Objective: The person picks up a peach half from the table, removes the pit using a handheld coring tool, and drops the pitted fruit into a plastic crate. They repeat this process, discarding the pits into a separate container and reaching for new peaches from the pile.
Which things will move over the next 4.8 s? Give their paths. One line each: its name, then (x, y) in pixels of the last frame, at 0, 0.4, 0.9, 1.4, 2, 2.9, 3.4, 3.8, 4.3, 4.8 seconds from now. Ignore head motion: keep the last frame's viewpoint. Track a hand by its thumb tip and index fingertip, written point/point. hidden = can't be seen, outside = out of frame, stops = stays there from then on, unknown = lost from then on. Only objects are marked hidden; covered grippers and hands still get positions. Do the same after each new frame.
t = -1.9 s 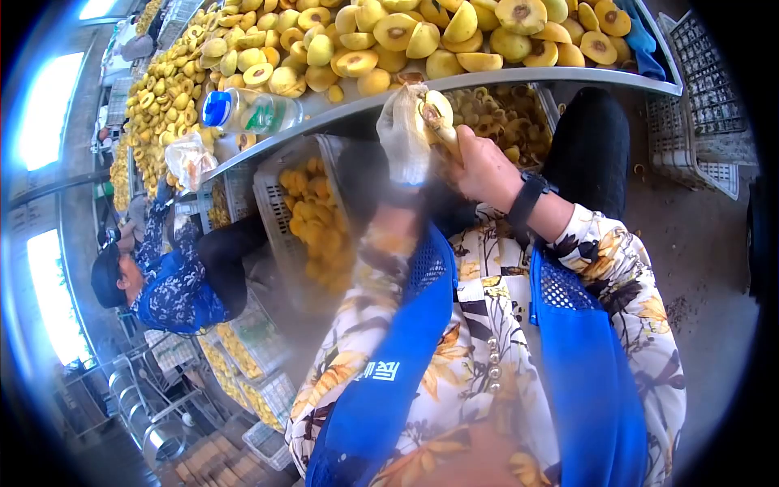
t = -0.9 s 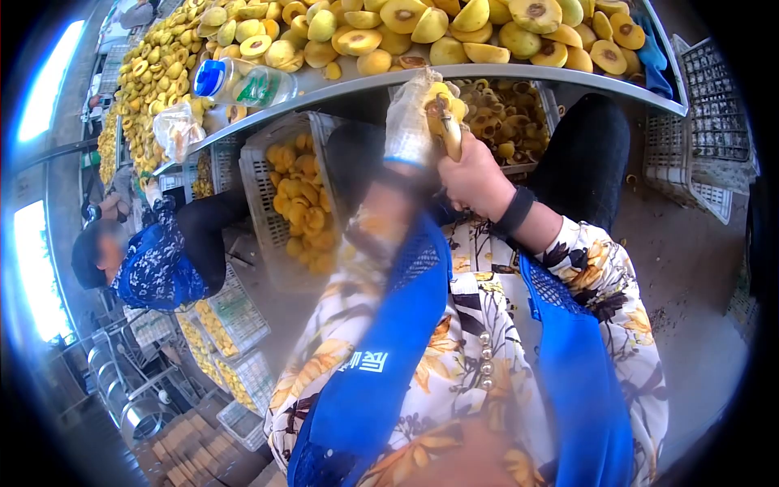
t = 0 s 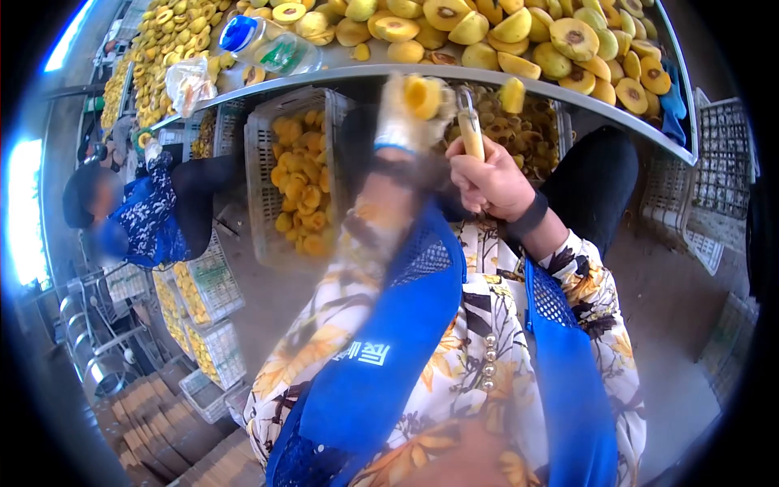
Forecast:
wooden-handled coring tool: (470, 131) (459, 138) (505, 86) (478, 123) (470, 142) (467, 127) (470, 149) (494, 116) (484, 104) (469, 138)
yellow peach half: hidden hidden (455, 87) (447, 107) (453, 117) (394, 99) hidden hidden hidden hidden
yellow peach half: (405, 52) (405, 52) (405, 52) (405, 52) (405, 52) (405, 52) (411, 50) (404, 43) (451, 100) (449, 115)
left hand: (389, 71)/(416, 81) (349, 52)/(320, 51) (449, 118)/(459, 73) (419, 69)/(438, 78) (448, 70)/(466, 87) (360, 76)/(389, 82) (418, 49)/(400, 39) (393, 21)/(406, 29) (418, 57)/(461, 75) (441, 61)/(471, 96)
right hand: (453, 168)/(453, 160) (451, 160)/(455, 159) (491, 98)/(487, 92) (465, 143)/(482, 129) (464, 159)/(477, 151) (460, 155)/(453, 153) (461, 166)/(474, 162) (478, 134)/(491, 114) (468, 121)/(482, 109) (466, 159)/(477, 147)

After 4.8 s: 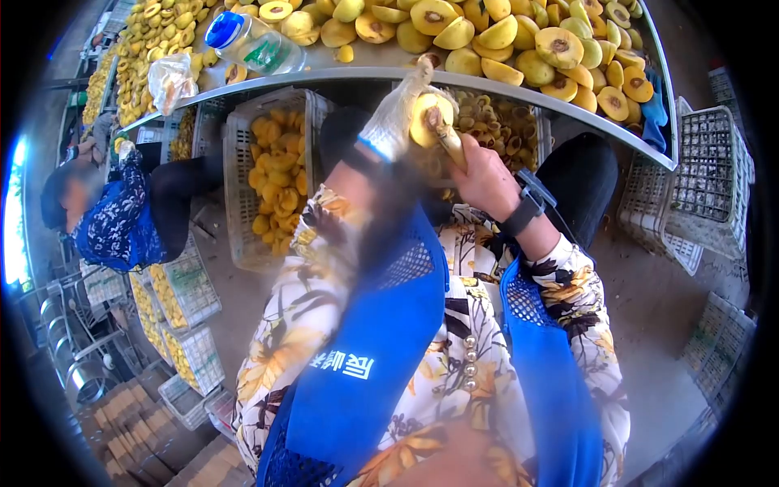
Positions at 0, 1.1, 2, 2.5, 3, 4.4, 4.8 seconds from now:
wooden-handled coring tool: (450, 142) (466, 137) (466, 112) (451, 96) (441, 120) (440, 151) (477, 122)
yellow peach half: (431, 119) (351, 99) hidden hidden hidden hidden hidden
yellow peach half: hidden hidden (385, 74) (419, 88) (423, 101) hidden hidden
left hand: (427, 65)/(454, 101) (327, 78)/(356, 87) (383, 71)/(379, 54) (383, 71)/(423, 66) (389, 67)/(425, 73) (324, 59)/(304, 51) (397, 36)/(393, 25)
right hand: (447, 163)/(458, 151) (456, 165)/(449, 160) (449, 122)/(466, 101) (434, 112)/(448, 116) (433, 143)/(450, 138) (433, 169)/(446, 161) (466, 137)/(473, 129)

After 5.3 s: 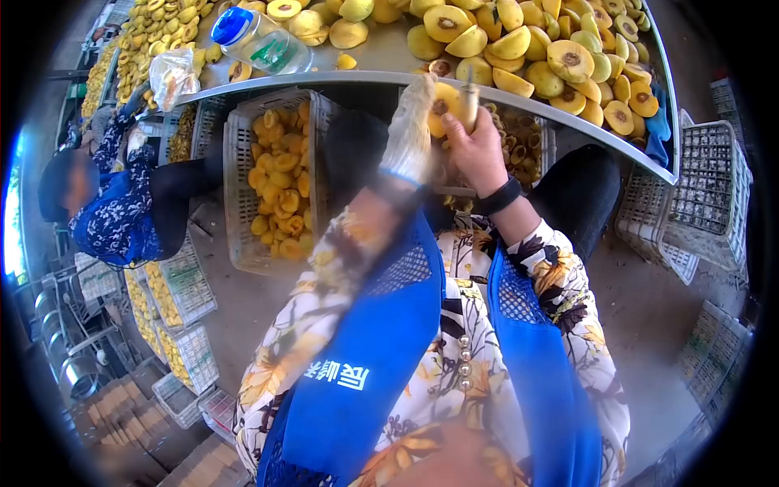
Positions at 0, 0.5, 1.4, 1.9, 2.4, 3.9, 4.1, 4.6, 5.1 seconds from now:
wooden-handled coring tool: (470, 103) (453, 137) (460, 159) (478, 149) (441, 110) (438, 133) (444, 133) (449, 142) (441, 141)
yellow peach half: (425, 43) (425, 43) (425, 43) (416, 63) (403, 91) (428, 106) (429, 115) (437, 118) (446, 113)
left hand: (424, 81)/(437, 76) (431, 76)/(441, 79) (308, 94)/(295, 92) (428, 47)/(412, 33) (374, 58)/(407, 61) (422, 86)/(428, 85) (433, 90)/(440, 89) (437, 83)/(453, 95) (430, 87)/(439, 91)
right hand: (451, 110)/(455, 106) (439, 156)/(459, 147) (449, 172)/(462, 167) (470, 163)/(483, 154) (432, 131)/(452, 125) (434, 159)/(435, 157) (443, 156)/(443, 148) (444, 161)/(443, 155) (431, 171)/(429, 163)

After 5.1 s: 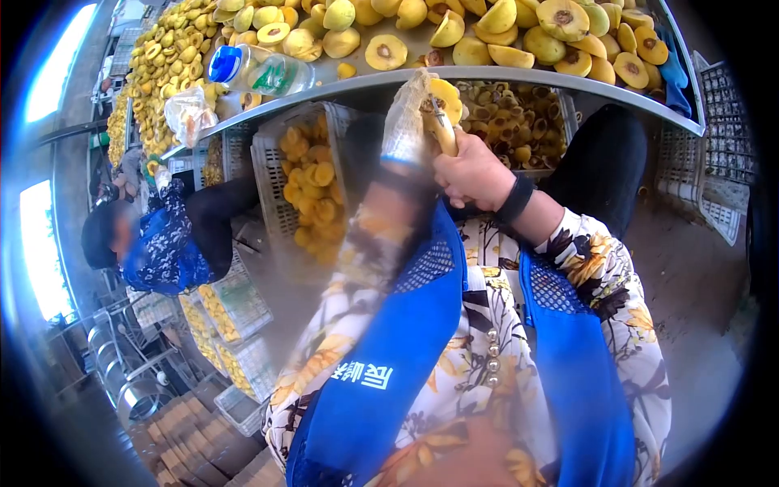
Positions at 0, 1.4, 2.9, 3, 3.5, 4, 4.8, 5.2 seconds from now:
wooden-handled coring tool: (444, 133) (472, 96) (476, 124) (474, 127) (485, 136) (475, 118) (508, 119) (489, 133)
yellow peach half: (443, 103) (432, 111) (447, 108) (448, 108) (448, 129) (406, 134) (324, 194) hidden
yellow peach half: (386, 52) (386, 52) (386, 52) (386, 52) (386, 52) (386, 52) (386, 52) (402, 65)
left hand: (421, 80)/(433, 82) (401, 82)/(426, 86) (424, 89)/(426, 83) (429, 90)/(433, 84) (446, 100)/(447, 100) (374, 99)/(409, 111) (320, 166)/(301, 177) (411, 53)/(391, 32)
right hand: (439, 165)/(437, 157) (448, 118)/(457, 104) (472, 145)/(487, 140) (471, 150)/(485, 141) (510, 150)/(510, 142) (474, 139)/(481, 126) (502, 133)/(516, 128) (486, 150)/(495, 132)

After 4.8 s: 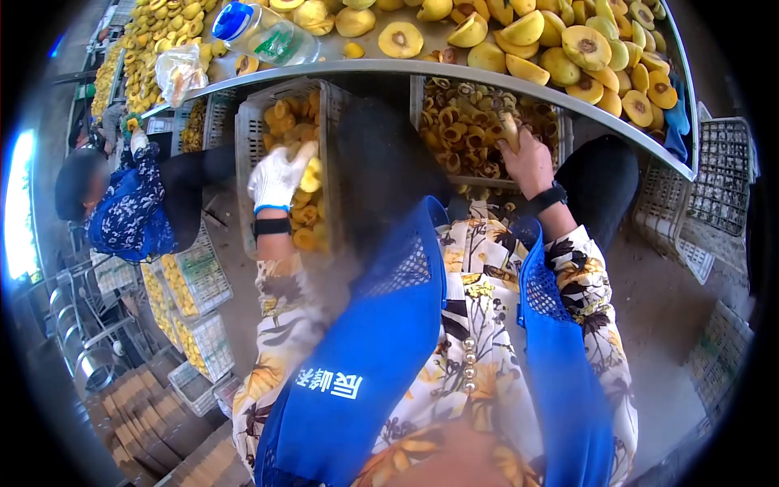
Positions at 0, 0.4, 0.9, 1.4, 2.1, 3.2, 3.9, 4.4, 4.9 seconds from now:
wooden-handled coring tool: (510, 129) (491, 140) (475, 110) (482, 131) (467, 135) (464, 145) (467, 138) (496, 133) (540, 88)
yellow peach half: (400, 40) (420, 56) (453, 87) (447, 107) (455, 105) (463, 114) (385, 99) hidden hidden
yellow peach half: (469, 32) (469, 32) (469, 32) (469, 32) (469, 32) (469, 32) (469, 32) (471, 28) (501, 92)
left hand: (311, 145)/(287, 153) (427, 46)/(411, 21) (444, 77)/(438, 55) (421, 83)/(442, 84) (436, 84)/(438, 80) (446, 85)/(461, 87) (361, 76)/(395, 85) (477, 35)/(449, 8) (487, 111)/(504, 87)
right hand: (502, 142)/(517, 140) (486, 156)/(497, 140) (452, 122)/(473, 78) (475, 147)/(492, 133) (461, 160)/(476, 151) (449, 176)/(455, 171) (455, 172)/(453, 163) (482, 154)/(486, 154) (525, 96)/(510, 95)

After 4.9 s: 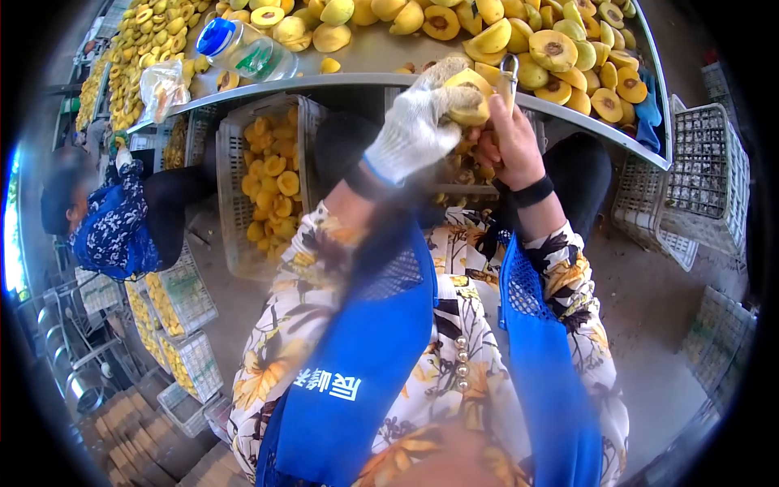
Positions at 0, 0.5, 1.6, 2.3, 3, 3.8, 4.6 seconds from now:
wooden-handled coring tool: (506, 91) (468, 124) (430, 153) (426, 159) (452, 140) (402, 165) (420, 145)
yellow peach half: (469, 97) (430, 105) (424, 125) (432, 130) (380, 111) (403, 125) (409, 120)
left hand: (456, 116)/(471, 92) (406, 85)/(419, 74) (407, 92)/(422, 97) (422, 100)/(433, 103) (355, 93)/(389, 88) (369, 98)/(404, 100) (379, 97)/(395, 93)
right hand: (492, 100)/(478, 100) (454, 142)/(473, 130) (423, 171)/(434, 165) (417, 191)/(419, 185) (435, 172)/(435, 165) (407, 205)/(403, 198) (414, 166)/(422, 156)

